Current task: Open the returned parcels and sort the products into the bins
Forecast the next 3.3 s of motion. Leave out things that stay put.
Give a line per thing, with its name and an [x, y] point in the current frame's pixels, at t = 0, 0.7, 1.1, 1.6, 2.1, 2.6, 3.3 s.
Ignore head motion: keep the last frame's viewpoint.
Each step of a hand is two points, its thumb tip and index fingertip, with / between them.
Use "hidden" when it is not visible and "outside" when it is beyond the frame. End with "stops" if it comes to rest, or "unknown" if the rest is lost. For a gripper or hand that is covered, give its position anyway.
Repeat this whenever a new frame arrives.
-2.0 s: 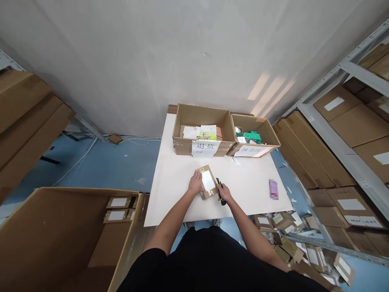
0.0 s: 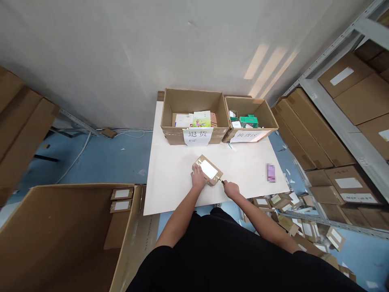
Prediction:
small cardboard parcel with white label: [208, 170] [222, 171] [223, 170] [223, 170] [223, 170] [232, 170] [227, 173]
black and yellow utility knife: [225, 184] [242, 173] [239, 175] [239, 177] [232, 164] [237, 178] [241, 174]
left hand: [210, 178]/[200, 165] [223, 177]/[220, 169] [224, 176]/[219, 168] [224, 177]/[219, 168] [218, 175]/[211, 170] [224, 176]/[229, 166] [227, 175]/[224, 168]
right hand: [224, 184]/[224, 184] [243, 173]/[243, 175] [236, 168]/[240, 175] [240, 175]/[241, 183] [228, 165]/[233, 166] [234, 179]/[238, 180] [242, 165]/[242, 171]

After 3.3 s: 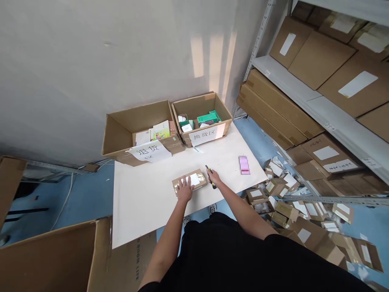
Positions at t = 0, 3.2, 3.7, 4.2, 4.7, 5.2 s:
small cardboard parcel with white label: [190, 182] [171, 187] [172, 188] [173, 187] [175, 188] [176, 189]
left hand: [193, 184]/[190, 176] [166, 190]/[161, 192] [161, 190]/[162, 194] [155, 192]/[159, 193] [157, 194]/[160, 185] [166, 208]/[166, 189]
right hand: [207, 169]/[208, 175] [199, 182]/[199, 175] [174, 191]/[174, 190] unknown

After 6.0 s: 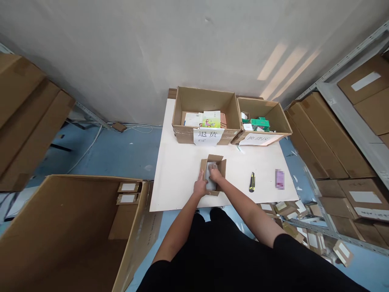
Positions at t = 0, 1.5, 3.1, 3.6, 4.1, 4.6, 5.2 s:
small cardboard parcel with white label: [213, 175] [187, 169] [183, 169] stops
teal and white product box: hidden hidden [214, 173] [218, 175] [232, 167] [238, 163] [242, 162]
left hand: [210, 195]/[208, 185] [187, 189]/[184, 186] [211, 176]/[210, 172] unknown

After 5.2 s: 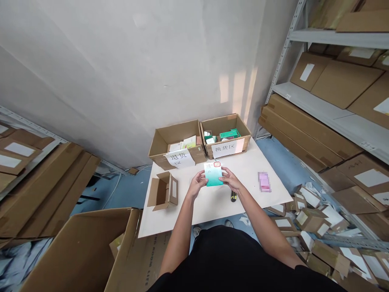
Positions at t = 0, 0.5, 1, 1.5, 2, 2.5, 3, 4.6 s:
small cardboard parcel with white label: [163, 191] [163, 191] [163, 191] [163, 191] [163, 191] [163, 191] [163, 191] [177, 192]
translucent white wrapping sheet: [210, 191] [210, 191] [210, 191] [210, 191] [210, 191] [210, 191] [217, 200] hidden
teal and white product box: [213, 174] [206, 167] [209, 169] [201, 166] [199, 164] [196, 145] stops
left hand: [208, 179]/[206, 171] [210, 174]/[207, 166] [203, 172]/[199, 165] [199, 172]/[197, 164] [187, 170]/[185, 160] [183, 151]/[182, 147] [207, 202]/[206, 199] [177, 212]/[174, 205]
right hand: [219, 178]/[219, 169] [212, 180]/[209, 167] [212, 174]/[212, 164] [204, 173]/[201, 163] [196, 165]/[198, 160] [200, 144]/[204, 137] [218, 193]/[216, 187] unknown

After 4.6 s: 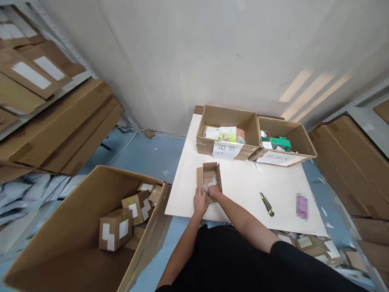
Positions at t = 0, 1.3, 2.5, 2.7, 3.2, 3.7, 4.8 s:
small cardboard parcel with white label: [210, 180] [300, 173] hidden hidden hidden hidden hidden
left hand: [210, 201]/[206, 192] [293, 200]/[295, 199] outside [366, 244]/[378, 240] [274, 203]/[277, 191] [188, 221]/[183, 207] [161, 189]/[152, 190]

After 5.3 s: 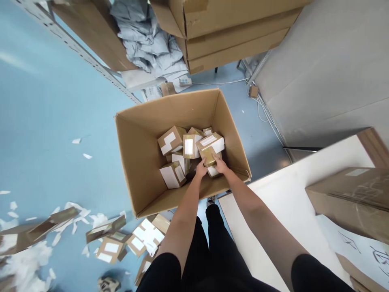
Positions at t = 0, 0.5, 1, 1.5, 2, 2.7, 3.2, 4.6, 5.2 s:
small cardboard parcel with yellowish tape: [210, 158] [205, 156] [272, 212] outside outside [316, 281] [309, 271] [314, 280] [318, 290]
left hand: [208, 166]/[205, 157] [201, 167]/[199, 154] [260, 223]/[268, 202] outside/[312, 287] unknown

